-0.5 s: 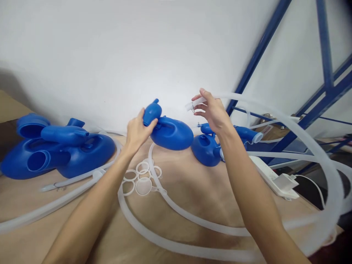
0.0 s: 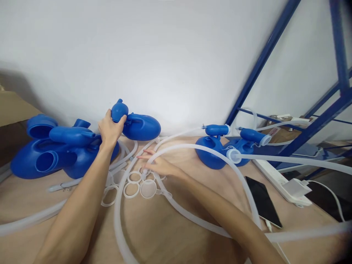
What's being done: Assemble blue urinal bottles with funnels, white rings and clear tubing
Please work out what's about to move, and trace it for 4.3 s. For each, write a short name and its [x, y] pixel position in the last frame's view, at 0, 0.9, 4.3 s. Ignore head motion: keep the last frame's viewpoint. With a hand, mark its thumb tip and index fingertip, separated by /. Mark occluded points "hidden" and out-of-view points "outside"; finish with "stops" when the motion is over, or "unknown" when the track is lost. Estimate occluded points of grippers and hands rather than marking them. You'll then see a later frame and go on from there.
blue urinal bottle with clipped-on funnel: [139, 126] [154, 130] [157, 136]
clear corrugated tube: [225, 158] [227, 141] [96, 203]
blue urinal bottle: [212, 152] [212, 152] [183, 164]
clear corrugated tube with cap: [305, 234] [305, 234] outside
left hand: [126, 115]/[112, 110] [146, 122]/[136, 114] [193, 175]/[195, 155]
right hand: [142, 164]/[136, 159] [152, 157]/[155, 155] [197, 180]/[192, 159]

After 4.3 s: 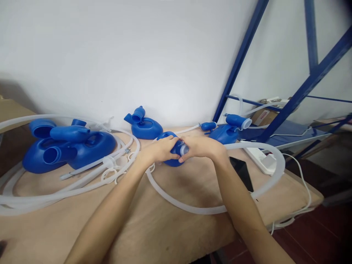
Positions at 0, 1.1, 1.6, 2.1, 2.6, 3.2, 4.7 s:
clear corrugated tube with cap: [215, 210] [209, 206] stops
left hand: [178, 157]/[181, 141] [182, 143]/[183, 143] [181, 146]/[186, 143] [182, 147]/[182, 146] [181, 146]/[182, 147] [181, 145]/[180, 147] [182, 141]/[184, 138]
right hand: [180, 160]/[177, 144] [185, 149]/[186, 144] [185, 150]/[185, 146] [185, 150]/[184, 146] [185, 150]/[184, 148] [184, 151]/[185, 148] [202, 155]/[192, 144]

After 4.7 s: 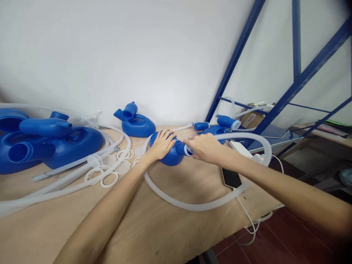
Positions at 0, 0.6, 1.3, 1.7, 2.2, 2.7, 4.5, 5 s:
blue urinal bottle: [168, 149] [176, 151] [183, 154] [179, 155] [177, 151] [176, 153] [181, 148] [181, 148]
clear corrugated tube with cap: [198, 207] [191, 193] [192, 223] [192, 223] [190, 223] [187, 223] [185, 216] [182, 221]
white plastic ring: [186, 150] [186, 150] [175, 154] [170, 149] [163, 144] [161, 143] [153, 143] hidden
left hand: [175, 140]/[177, 137] [174, 146]/[183, 150] [179, 160]/[172, 164] [175, 159]/[166, 166] [165, 152]/[163, 153] [169, 149]/[156, 148] [158, 142]/[154, 144] [150, 145]/[148, 139]
right hand: [195, 155]/[185, 143] [197, 98]/[203, 83] [175, 129]/[173, 127] [174, 133]/[173, 128] [176, 127]/[177, 127] [175, 127]/[177, 127] [197, 138]/[196, 133] [199, 138]/[200, 135]

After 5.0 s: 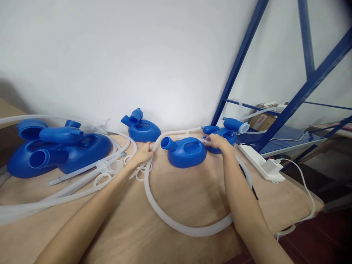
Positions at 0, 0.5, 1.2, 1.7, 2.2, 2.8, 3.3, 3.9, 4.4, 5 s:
clear corrugated tube with cap: [190, 231] [134, 236] [130, 239] [112, 224] [50, 6] [175, 12] outside outside outside outside
blue funnel with handle: [210, 130] [196, 135] [191, 136] [196, 129] [171, 127] [153, 131] [155, 141] [169, 151] [174, 156] [179, 149]
translucent white funnel cap: hidden hidden hidden hidden hidden hidden [147, 160] [164, 174] hidden hidden
left hand: [155, 149]/[154, 144] [131, 127]/[141, 118] [131, 140]/[140, 129] [108, 106]/[129, 109] [165, 143]/[158, 119] [158, 141]/[145, 117] [161, 144]/[152, 128] [182, 160]/[165, 131] unknown
right hand: [205, 142]/[206, 139] [208, 120]/[206, 124] [194, 132]/[194, 132] [200, 120]/[200, 116] [180, 119]/[179, 110] [172, 117]/[173, 110] [174, 121]/[175, 109] [191, 103]/[189, 116] [193, 107]/[187, 120] [205, 98]/[195, 112]

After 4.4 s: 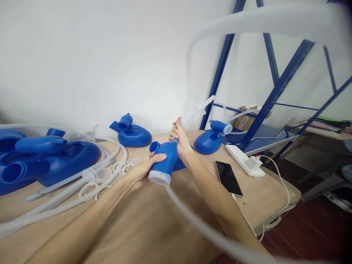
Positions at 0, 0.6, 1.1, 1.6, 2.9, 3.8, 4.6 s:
clear corrugated tube with cap: [313, 22] [324, 92] [318, 96] [287, 131] [264, 23] [247, 14] [256, 50]
blue funnel with handle: [164, 160] [168, 152] [164, 151] [134, 135] [130, 137] [131, 135] [141, 129]
translucent white funnel cap: hidden hidden [158, 178] hidden [109, 137] [110, 135] [115, 146]
right hand: [178, 112]/[174, 124] [188, 103]/[180, 116] [190, 103]/[180, 111] [177, 98]/[174, 110] [135, 130]/[141, 135] [129, 133]/[136, 129] [144, 123]/[150, 125]

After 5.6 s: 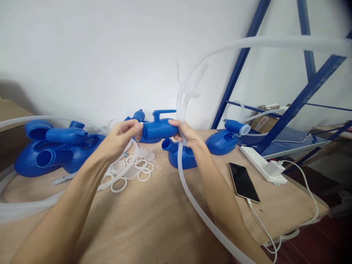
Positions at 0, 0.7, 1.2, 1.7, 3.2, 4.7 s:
clear corrugated tube with cap: [313, 43] [290, 219] [300, 86] [182, 213] [114, 169] outside
blue funnel with handle: [159, 130] [155, 122] [129, 149] [157, 124] [185, 135] [176, 132]
left hand: [146, 124]/[135, 137] [149, 125]/[142, 111] [137, 138]/[134, 130] [168, 122]/[159, 115] [192, 125]/[182, 129] [104, 169]/[111, 161]
right hand: [168, 119]/[174, 125] [163, 115]/[166, 124] [159, 125]/[158, 125] [195, 139]/[194, 137] [192, 139]/[193, 138] [124, 136]/[129, 125]

